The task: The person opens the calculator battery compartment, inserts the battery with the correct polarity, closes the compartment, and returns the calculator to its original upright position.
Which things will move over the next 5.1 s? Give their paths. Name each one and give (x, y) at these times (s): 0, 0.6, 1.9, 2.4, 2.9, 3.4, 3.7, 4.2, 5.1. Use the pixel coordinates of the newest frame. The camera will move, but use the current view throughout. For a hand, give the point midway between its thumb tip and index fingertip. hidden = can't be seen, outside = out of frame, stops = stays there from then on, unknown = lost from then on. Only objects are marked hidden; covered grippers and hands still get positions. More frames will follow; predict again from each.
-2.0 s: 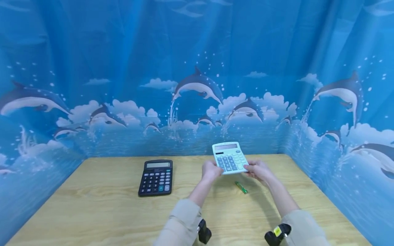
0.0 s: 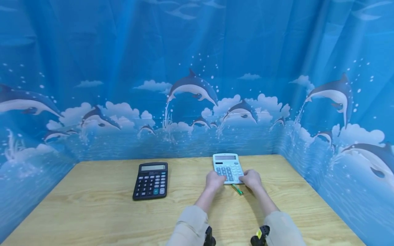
black calculator: (151, 180) (151, 180) (151, 180) (151, 180) (152, 180) (152, 180) (152, 180) (154, 181) (163, 179)
left hand: (223, 178) (224, 186) (172, 177) (152, 178) (139, 181) (139, 185) (138, 185) (140, 186) (149, 186)
right hand: (242, 179) (241, 175) (201, 174) (184, 176) (167, 182) (162, 185) (162, 185) (164, 183) (176, 182)

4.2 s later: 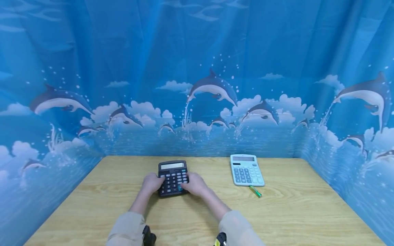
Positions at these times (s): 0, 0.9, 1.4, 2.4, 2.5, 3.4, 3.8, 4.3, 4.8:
black calculator: (173, 178) (182, 177) (187, 176) (196, 172) (196, 172) (197, 171) (196, 167) (192, 168) (196, 171)
left hand: (160, 181) (168, 182) (173, 182) (184, 178) (184, 177) (194, 163) (195, 161) (190, 161) (188, 164)
right hand: (183, 181) (194, 180) (199, 181) (205, 179) (205, 178) (207, 176) (203, 176) (200, 176) (194, 183)

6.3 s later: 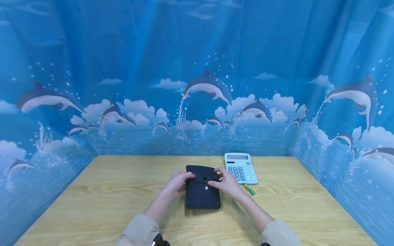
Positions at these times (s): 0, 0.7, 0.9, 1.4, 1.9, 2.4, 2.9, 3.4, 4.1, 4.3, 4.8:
black calculator: (203, 187) (203, 193) (204, 194) (205, 198) stops
black battery cover: (204, 175) (204, 180) (204, 182) (204, 185) stops
left hand: (193, 176) (189, 182) (190, 184) (190, 189) (190, 190) (189, 189) (189, 188) (191, 192) (203, 218) stops
right hand: (210, 177) (211, 183) (211, 184) (211, 188) (210, 188) (210, 189) (210, 189) (212, 183) (209, 183) (206, 185) (202, 186)

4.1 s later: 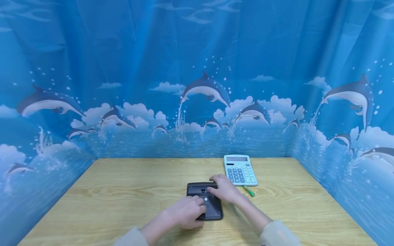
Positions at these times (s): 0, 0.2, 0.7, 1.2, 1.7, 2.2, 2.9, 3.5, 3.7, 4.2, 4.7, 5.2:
right hand: (208, 185) (205, 187) (202, 188) (201, 189) (201, 190) (201, 190) (202, 188) (201, 186) (201, 185) (201, 183) (201, 184) (201, 180)

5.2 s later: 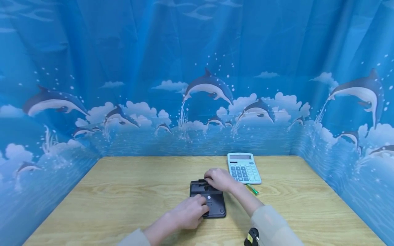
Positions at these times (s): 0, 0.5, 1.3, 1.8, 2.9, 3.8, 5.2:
black battery cover: (206, 182) (207, 179) (222, 179) (231, 185) (236, 198) stops
right hand: (204, 179) (206, 178) (224, 181) (236, 187) (238, 200) (249, 186) (247, 187)

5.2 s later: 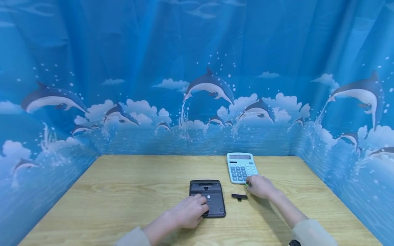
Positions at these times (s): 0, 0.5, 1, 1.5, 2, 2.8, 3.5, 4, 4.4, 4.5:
green battery: (249, 185) (250, 186) (242, 176) (236, 169) (224, 170) (212, 173) (205, 176) (204, 178) stops
right hand: (247, 187) (245, 182) (241, 173) (235, 165) (224, 167) (211, 172) (204, 177) (202, 179) stops

